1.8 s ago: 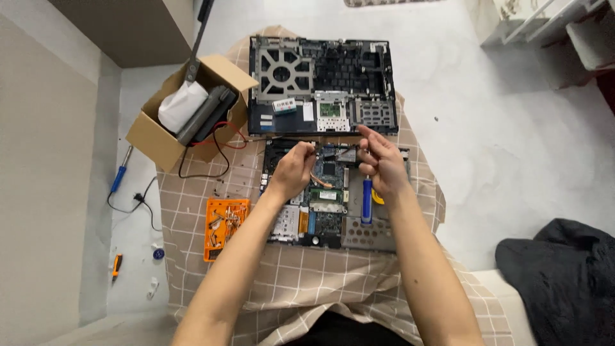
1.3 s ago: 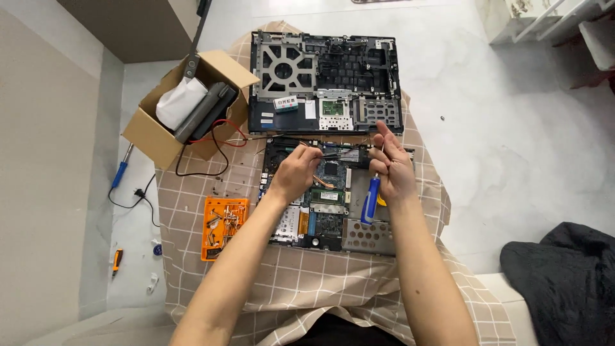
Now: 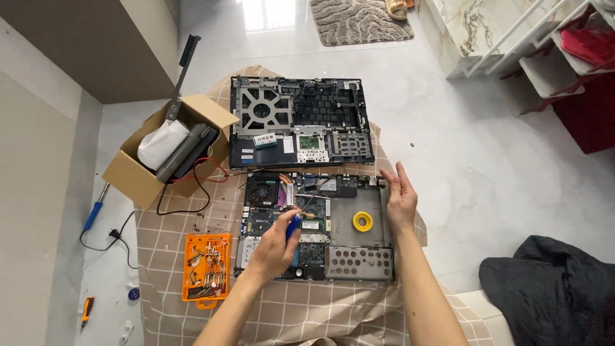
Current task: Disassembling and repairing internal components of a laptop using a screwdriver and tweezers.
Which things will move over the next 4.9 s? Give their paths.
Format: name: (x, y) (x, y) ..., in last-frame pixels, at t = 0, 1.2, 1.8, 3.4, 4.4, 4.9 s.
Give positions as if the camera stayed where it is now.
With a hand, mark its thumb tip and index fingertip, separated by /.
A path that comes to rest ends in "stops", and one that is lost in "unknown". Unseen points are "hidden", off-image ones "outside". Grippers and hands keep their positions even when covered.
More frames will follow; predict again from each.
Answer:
right hand: (398, 177)/(400, 160) (375, 179)/(379, 189) (362, 190)/(361, 190) (610, 84)/(599, 61) (345, 206)/(347, 204) (348, 204)/(345, 203)

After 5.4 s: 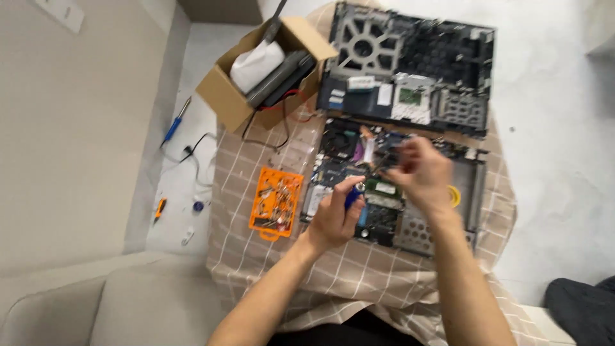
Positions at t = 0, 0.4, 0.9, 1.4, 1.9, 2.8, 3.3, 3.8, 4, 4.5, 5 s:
blue-handled screwdriver: (355, 193) (302, 231) (338, 199) (396, 207) (438, 232) (437, 235) (436, 234) (433, 233) (420, 224) (413, 240) (372, 222)
yellow solder spool: (453, 196) (453, 196) (453, 196) (458, 194) (474, 229) (475, 241) (484, 226) (495, 234) (483, 225) (467, 245) (461, 215)
left hand: (360, 203)/(364, 180) (308, 239)/(308, 215) (345, 207)/(343, 188) (423, 227)/(417, 204) (474, 256)/(482, 215) (446, 249)/(463, 228) (457, 243)/(458, 219) (445, 239)/(462, 227) (443, 233)/(448, 218) (419, 244)/(450, 228) (404, 223)/(406, 213)
right hand: (388, 177)/(396, 157) (288, 156)/(279, 148) (450, 206)/(470, 179) (444, 212)/(465, 179) (452, 252)/(486, 206) (471, 261)/(510, 253) (487, 226)/(514, 217) (497, 226)/(503, 205) (492, 217)/(497, 206) (452, 245)/(455, 218) (451, 221)/(468, 190)

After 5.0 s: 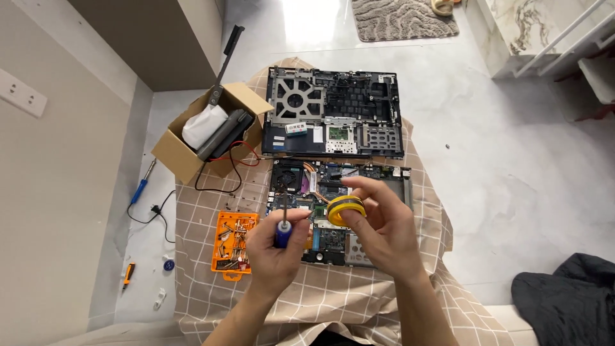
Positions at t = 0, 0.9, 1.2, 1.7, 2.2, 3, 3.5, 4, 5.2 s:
blue-handled screwdriver: (283, 228) (299, 233) (296, 212) (312, 211) (310, 205) (299, 190) (304, 204) (308, 225) (316, 220)
yellow solder spool: (346, 210) (340, 217) (334, 202) (337, 195) (340, 201) (323, 203) (335, 200) (347, 209) (351, 216)
left hand: (308, 224)/(308, 217) (316, 227)/(315, 216) (314, 208)/(309, 204) (322, 202)/(320, 201) (319, 202)/(316, 200) (310, 192)/(303, 186) (318, 206)/(313, 200) (340, 229)/(331, 210) (335, 212)/(335, 206)
right hand: (342, 217)/(344, 191) (328, 215)/(334, 201) (338, 189)/(333, 189) (345, 177)/(333, 183) (340, 186)/(329, 189) (321, 186)/(318, 195) (331, 185)/(325, 195) (355, 188)/(342, 198) (368, 194)/(348, 203)

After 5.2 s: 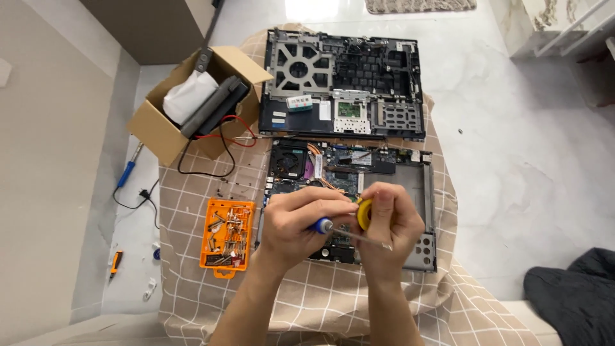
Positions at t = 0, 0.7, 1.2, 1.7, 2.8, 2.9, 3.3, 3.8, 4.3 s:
blue-handled screwdriver: (325, 226) (286, 139) (265, 210) (283, 242) (328, 191) (347, 173) (351, 168) (316, 168) (312, 195)
yellow solder spool: (366, 214) (341, 236) (380, 203) (395, 188) stops
short black connector cable: hidden (344, 169) (344, 169) (344, 169) (344, 169) (344, 169) (344, 166) (345, 161) (351, 182)
piece of thin solder wire: hidden hidden hidden (328, 249) (435, 224) (446, 216) (414, 185) (372, 148) (361, 165)
left hand: (351, 216)/(352, 208) (307, 152)/(302, 148) (302, 206)/(298, 201) (326, 260)/(313, 243) (344, 190)/(344, 183) (345, 179)/(348, 165) (338, 167)/(340, 163) (346, 175)/(336, 166) (350, 194)/(340, 187)
right hand: (394, 191)/(365, 200) (362, 207)/(347, 215) (380, 188)/(383, 180) (333, 257)/(331, 252) (460, 233)/(454, 235) (466, 219)/(468, 229) (431, 184)/(427, 189) (406, 144)/(400, 145) (386, 180)/(381, 173)

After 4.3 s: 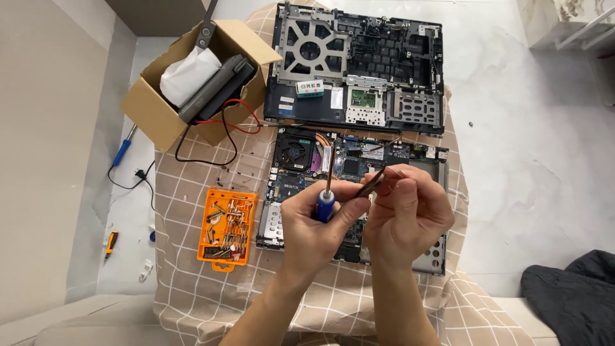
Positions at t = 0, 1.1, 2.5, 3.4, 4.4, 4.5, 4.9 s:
blue-handled screwdriver: (327, 198) (325, 215) (348, 258) (328, 223) (321, 217) (320, 215) (331, 245)
short black connector cable: (371, 184) (376, 216) (376, 218) (374, 212) (365, 230) (367, 230) (363, 222)
piece of thin solder wire: (382, 165) (380, 198) hidden hidden hidden hidden hidden
left hand: (371, 199)/(360, 190) (365, 241)/(361, 231) (364, 227)/(362, 219) (362, 221)/(359, 212) (359, 250)/(353, 238) (358, 243)/(355, 234) (351, 229)/(349, 222)
right hand: (411, 184)/(405, 175) (409, 230)/(391, 206) (383, 218)/(385, 206) (371, 226)/(380, 220) (375, 244)/(382, 226) (380, 246)/(378, 224) (370, 237)/(371, 224)

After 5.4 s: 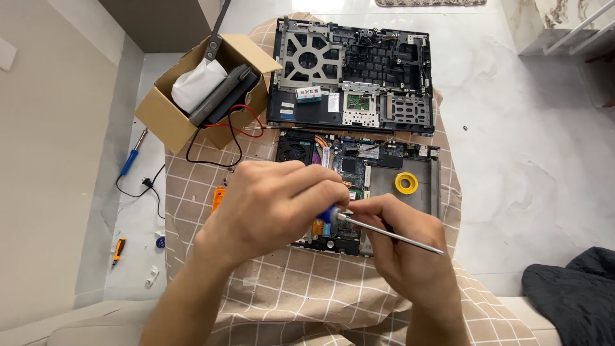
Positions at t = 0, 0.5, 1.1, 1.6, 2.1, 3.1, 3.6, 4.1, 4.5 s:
blue-handled screwdriver: (336, 215) (325, 230) (343, 213) (330, 212) (307, 223) (313, 236) (314, 246) (321, 229) (304, 220)
short black connector cable: (348, 209) (355, 220) (364, 192) (366, 198) (356, 210) (362, 224) (371, 241) (372, 227) (417, 189)
left hand: (334, 192)/(337, 195) (344, 212)/(344, 211) (357, 188)/(350, 181) (361, 197)/(352, 186) (355, 214)/(350, 209) (355, 229)/(351, 226) (361, 252)/(360, 236) (376, 238)/(363, 232) (352, 222)/(351, 210)
right hand: (360, 218)/(351, 211) (367, 228)/(360, 222) (376, 203)/(369, 187) (366, 213)/(386, 196) (359, 225)/(376, 209) (368, 238)/(367, 235) (367, 246)/(392, 241) (370, 234)/(391, 220) (422, 200)/(407, 197)

